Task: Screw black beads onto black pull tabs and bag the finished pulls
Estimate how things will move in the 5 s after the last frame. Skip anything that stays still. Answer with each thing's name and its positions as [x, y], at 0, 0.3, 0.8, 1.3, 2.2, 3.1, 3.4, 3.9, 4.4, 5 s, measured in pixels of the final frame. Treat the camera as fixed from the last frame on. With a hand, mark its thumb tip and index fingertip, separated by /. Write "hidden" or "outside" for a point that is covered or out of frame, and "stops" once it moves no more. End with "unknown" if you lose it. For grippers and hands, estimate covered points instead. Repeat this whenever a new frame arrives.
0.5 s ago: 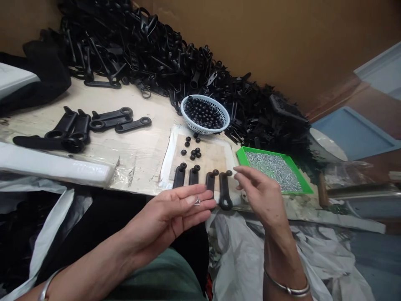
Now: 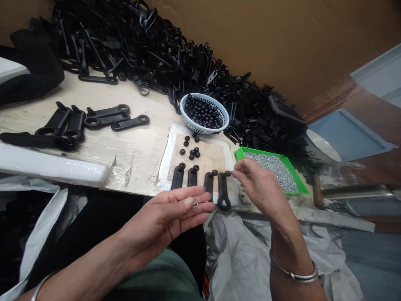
small silver screws: [195, 204] [194, 203] [196, 203] [195, 205] [194, 209] [191, 207] [190, 205] [190, 201] [189, 204] [187, 210]
left hand: [198, 199]/[205, 191] [196, 199]/[204, 191] [189, 181]/[206, 185] [184, 178]/[203, 182] [188, 187]/[202, 188] [185, 186]/[199, 185] [184, 186]/[198, 186] [177, 176]/[197, 180] [175, 175]/[199, 180] [192, 194]/[210, 192]
right hand: [235, 171]/[236, 173] [229, 170]/[234, 175] [227, 196]/[222, 194] [210, 201]/[198, 197] [229, 174]/[223, 172] [230, 177]/[221, 180] [229, 177]/[220, 175] [207, 207]/[198, 201] [201, 205]/[191, 202] [203, 194]/[196, 196]

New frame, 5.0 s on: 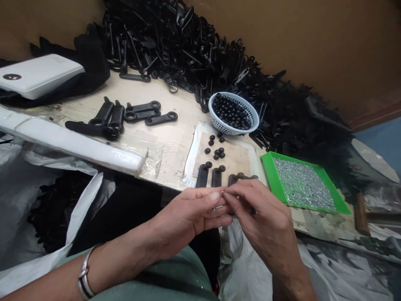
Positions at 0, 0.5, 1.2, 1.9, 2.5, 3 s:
small silver screws: [217, 208] [211, 201] [204, 193] [205, 193] [197, 192] [189, 187]
left hand: [224, 192]/[242, 194] [226, 199]/[235, 191] [203, 175]/[216, 177] [198, 169]/[216, 175] [193, 169]/[209, 173] [187, 166]/[202, 170]
right hand: [233, 195]/[227, 195] [238, 183]/[233, 183] [226, 166]/[224, 165] [219, 194]/[212, 192] [223, 173]/[221, 175] [216, 162]/[212, 165]

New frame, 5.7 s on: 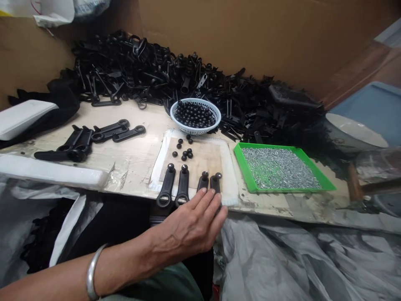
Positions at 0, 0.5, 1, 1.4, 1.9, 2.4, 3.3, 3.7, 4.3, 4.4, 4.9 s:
grey electric screwdriver: hidden hidden [345, 198] [293, 165] [285, 160] [277, 155] [267, 136] [258, 152] [251, 149] [250, 147] [244, 146]

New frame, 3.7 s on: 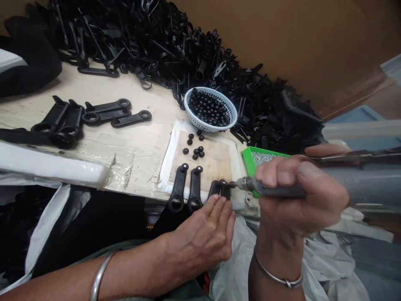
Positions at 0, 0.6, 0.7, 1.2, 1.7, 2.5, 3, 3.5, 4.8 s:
black pull tab: [179, 189] [179, 189] [179, 189] [179, 189] [179, 189] [179, 189] [179, 178] stops
black pull tab: [195, 189] [195, 189] [195, 189] [195, 189] [195, 189] [195, 189] [194, 179] stops
black pull tab: [214, 189] [214, 189] [215, 189] [215, 189] [214, 187] [209, 201] stops
black pull tab: [226, 191] [226, 192] [226, 192] [226, 191] [225, 190] [225, 202] stops
grey electric screwdriver: [332, 182] [318, 176] [316, 173] [310, 171] [357, 179] [354, 198] [329, 167] [299, 152] [276, 146]
left hand: [223, 232]/[236, 211] [224, 230]/[237, 211] [224, 230]/[237, 211] [224, 231]/[236, 211] [225, 233]/[235, 210] [205, 222]/[221, 202] [186, 216]/[203, 198] [186, 220]/[203, 199] [185, 223]/[203, 200]
right hand: [295, 166]/[314, 152] [279, 162]/[303, 151] [277, 162]/[300, 152] [261, 157]/[279, 157] [276, 163]/[293, 152] [323, 180]/[348, 162] [277, 151]/[283, 164] [249, 142]/[270, 127] [225, 143]/[233, 153]

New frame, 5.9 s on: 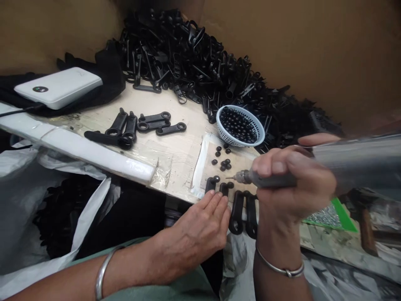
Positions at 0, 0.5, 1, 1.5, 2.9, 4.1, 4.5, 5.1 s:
black pull tab: [211, 186] [209, 185] [210, 185] [210, 185] [225, 215] hidden hidden hidden
black pull tab: [224, 190] [223, 189] [223, 189] [223, 188] [237, 219] hidden hidden hidden
black pull tab: [237, 212] [237, 212] [237, 212] [237, 212] [250, 217] hidden hidden hidden
grey electric screwdriver: [332, 168] [309, 160] [305, 156] [298, 143] hidden hidden hidden hidden
left hand: [218, 224]/[232, 205] [219, 224]/[232, 205] [217, 224]/[231, 205] [219, 228]/[232, 205] [260, 210]/[264, 197] [70, 202]/[59, 212] [52, 191]/[57, 197] [134, 143]/[132, 142]
right hand: [290, 156]/[316, 143] [260, 153]/[276, 155] [251, 152]/[261, 167] [239, 147]/[251, 149] unknown

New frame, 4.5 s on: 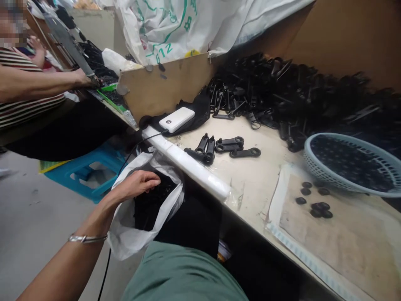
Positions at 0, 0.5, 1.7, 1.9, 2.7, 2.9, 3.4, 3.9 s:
black pull tab: [245, 153] [245, 153] [336, 225] [371, 252] outside outside outside outside
black pull tab: [196, 156] hidden [199, 156] [203, 153] [347, 241] [352, 249] [361, 269] [345, 263]
left hand: [162, 181]/[160, 186] [217, 160]/[215, 159] [201, 155]/[201, 156] [205, 151]/[204, 153] [347, 231]/[322, 197] [348, 239]/[313, 204] [341, 294]/outside outside

